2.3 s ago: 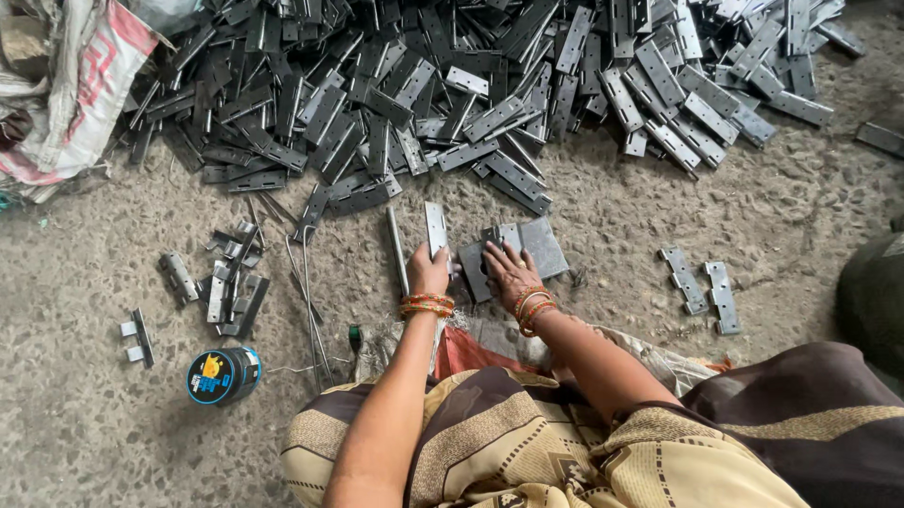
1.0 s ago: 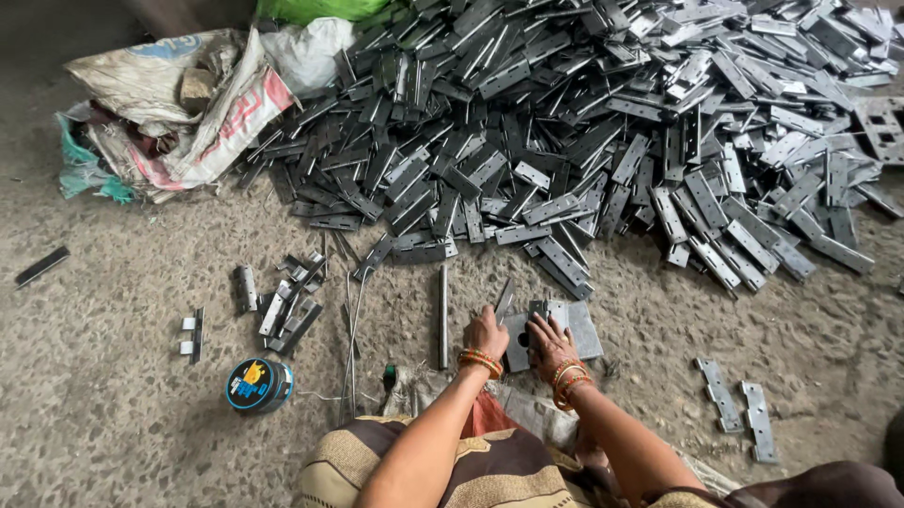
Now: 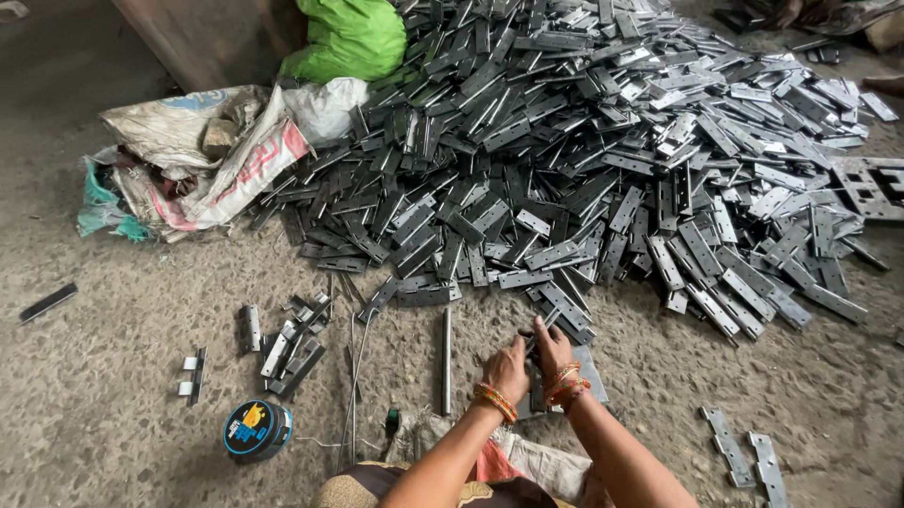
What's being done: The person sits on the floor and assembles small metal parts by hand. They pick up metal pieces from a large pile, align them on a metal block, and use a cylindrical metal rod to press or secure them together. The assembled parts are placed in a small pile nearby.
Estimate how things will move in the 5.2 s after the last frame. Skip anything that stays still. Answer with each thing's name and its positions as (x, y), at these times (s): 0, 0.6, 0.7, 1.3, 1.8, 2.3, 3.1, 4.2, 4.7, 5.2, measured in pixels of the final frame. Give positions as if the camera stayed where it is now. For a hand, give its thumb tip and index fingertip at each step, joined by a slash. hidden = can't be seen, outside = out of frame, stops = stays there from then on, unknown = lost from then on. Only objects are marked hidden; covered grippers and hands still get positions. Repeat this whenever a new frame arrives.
stack of metal hinges: hidden hidden hidden hidden hidden hidden (561, 363) (549, 377) (581, 379) (570, 362)
steel hinge: (533, 353) (549, 342) (546, 343) (539, 334) (536, 344) (538, 346) (511, 378) hidden hidden hidden
left hand: (522, 361)/(519, 347) (545, 360)/(534, 348) (546, 360)/(534, 346) (520, 340)/(515, 327) (525, 352)/(521, 357) (525, 355)/(528, 360) (502, 389)/(502, 399) (537, 402)/(528, 380) (559, 404)/(565, 386) (559, 397)/(547, 373)
right hand: (539, 318)/(534, 333) (574, 320)/(542, 324) (574, 321)/(545, 328) (566, 319)/(551, 341) (562, 325)/(549, 345) (558, 323)/(549, 339) (545, 384)/(570, 362) (599, 357)/(609, 368) (570, 369)/(608, 376) (562, 368)/(580, 359)

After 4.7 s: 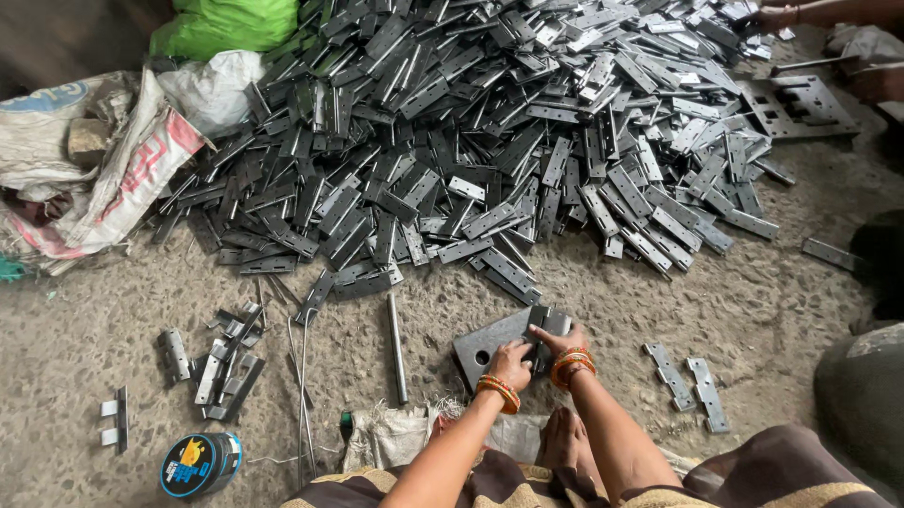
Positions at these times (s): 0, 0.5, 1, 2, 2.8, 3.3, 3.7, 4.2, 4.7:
cylindrical metal rod: (397, 349) (397, 349) (397, 349) (400, 339) (431, 274) (527, 313) (385, 291) (496, 255) (548, 345)
stack of metal hinges: (545, 336) (532, 322) (514, 337) (518, 324) (506, 317) (506, 320) (498, 325) (500, 314) (493, 325)
left hand: (527, 363)/(530, 345) (526, 356)/(512, 334) (498, 341)/(496, 318) (402, 369)/(394, 362) (422, 309)/(420, 321) (497, 334)/(488, 338) (450, 320)/(451, 290) (467, 304)/(465, 304) (513, 361)/(504, 358)
right hand: (533, 328)/(571, 327) (525, 329)/(542, 316) (504, 345)/(511, 316) (502, 335)/(505, 314) (496, 331)/(499, 311) (493, 328)/(495, 311) (490, 331)/(491, 311) (489, 324)/(490, 307) (486, 330)/(490, 315)

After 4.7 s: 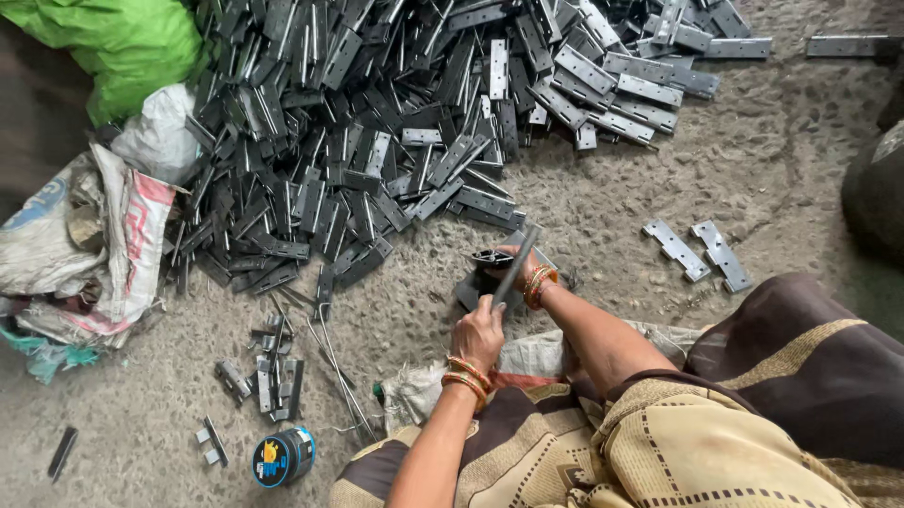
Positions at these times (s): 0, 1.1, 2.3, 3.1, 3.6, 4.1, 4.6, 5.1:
cylindrical metal rod: (511, 274) (181, 293) (422, 240) (390, 236) (457, 249) (466, 250) (493, 257) (422, 276)
left hand: (500, 294)/(492, 294) (369, 297)/(369, 271) (432, 279)/(431, 282) (426, 284)/(428, 286) (454, 281)/(451, 288) (468, 283)/(459, 296) (472, 284)/(464, 290) (421, 293)/(426, 307)

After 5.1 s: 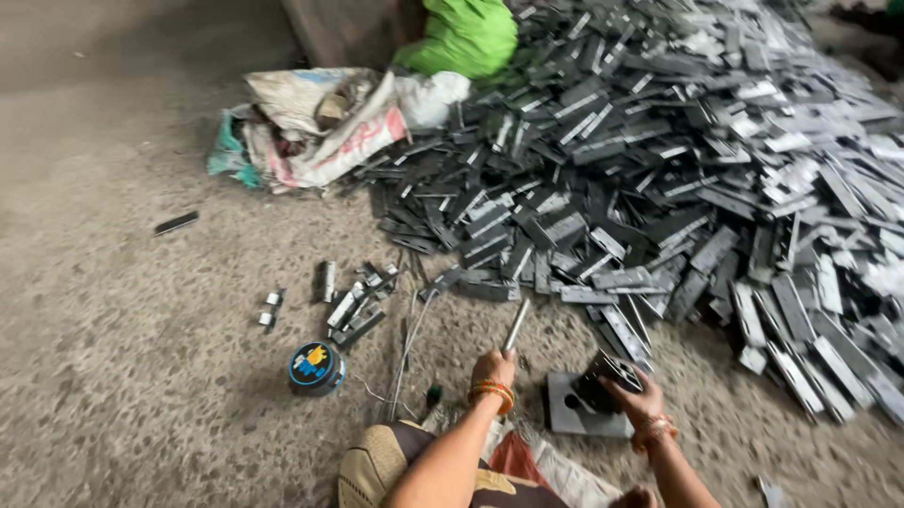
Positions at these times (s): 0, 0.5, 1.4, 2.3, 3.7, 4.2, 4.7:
cylindrical metal rod: (513, 332) (518, 338) (552, 354) stops
stack of metal hinges: (609, 380) (610, 369) (705, 295) hidden hidden hidden hidden
steel hinge: hidden hidden hidden hidden (631, 327) (606, 340) (579, 355)
left hand: (513, 345)/(504, 358) (496, 354)/(495, 356) (515, 342)/(519, 349) (540, 349)/(545, 354) (554, 345)/(559, 352) (560, 360)/(553, 349) (574, 376)/(569, 367)
right hand: (599, 374)/(609, 357) (611, 356)/(622, 335) (753, 294)/(753, 294) unknown

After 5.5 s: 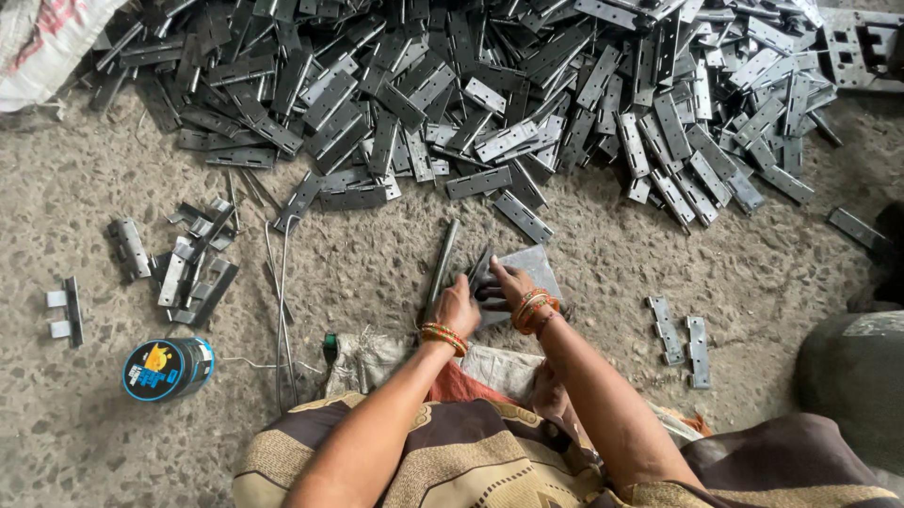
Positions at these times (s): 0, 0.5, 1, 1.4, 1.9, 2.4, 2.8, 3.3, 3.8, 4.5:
cylindrical metal rod: (439, 268) (439, 268) (439, 268) (441, 265) (439, 246) (428, 177) (514, 246) (508, 252) (386, 254) (382, 261)
steel hinge: (479, 272) (484, 265) (503, 257) (517, 251) (526, 251) (525, 255) (513, 261) (511, 266) (554, 268) (481, 277)
left hand: (470, 296)/(464, 284) (476, 266)/(469, 270) (472, 272)/(462, 274) (431, 299)/(420, 285) (433, 260)/(421, 272) (492, 267)/(492, 235) (488, 275)/(482, 275) (478, 280)/(472, 276) (391, 283)/(380, 285) (463, 283)/(468, 286)
right hand: (496, 259)/(489, 271) (506, 254)/(497, 262) (504, 253)/(504, 253) (510, 255)/(512, 246) (517, 258)/(517, 251) (512, 261)/(512, 244) (511, 263)/(512, 252) (508, 265)/(508, 256) (562, 250)/(559, 257) (490, 262)/(485, 264)

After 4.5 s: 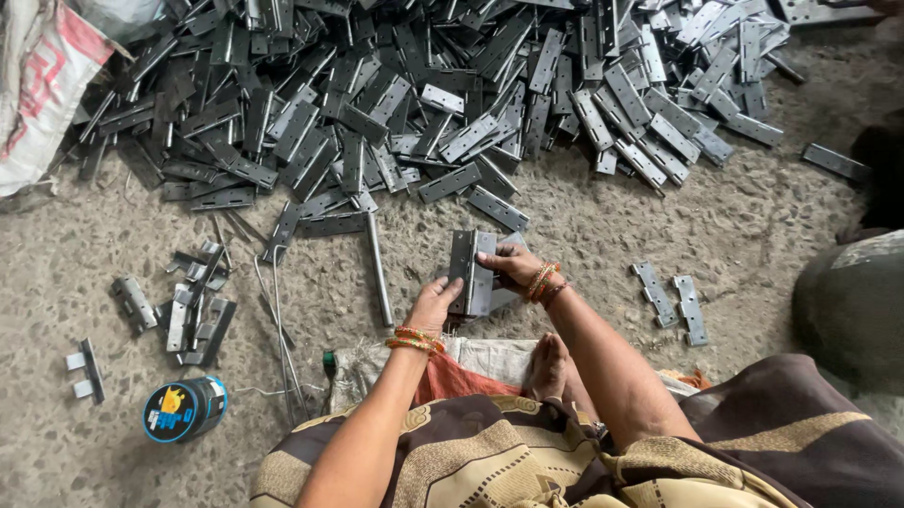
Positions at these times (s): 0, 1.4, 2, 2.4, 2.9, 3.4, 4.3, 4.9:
steel hinge: (472, 272) (574, 244) stops
steel hinge: (497, 209) (497, 215) (478, 249) (417, 250) (463, 270) (472, 269) (459, 256) (401, 251)
left hand: (460, 281)/(468, 283) (450, 268)/(455, 271) (470, 278)/(453, 250) (436, 267)/(430, 267) (460, 298)/(453, 292) (469, 277)/(466, 278) (437, 260)/(436, 262) (425, 265)/(419, 255)
right hand: (481, 256)/(477, 259) (515, 236)/(525, 223) (479, 229)/(483, 234) (502, 240)/(502, 236) (485, 255)/(486, 264) (479, 247)/(476, 252) (476, 240)/(470, 248) (511, 220)/(510, 217)

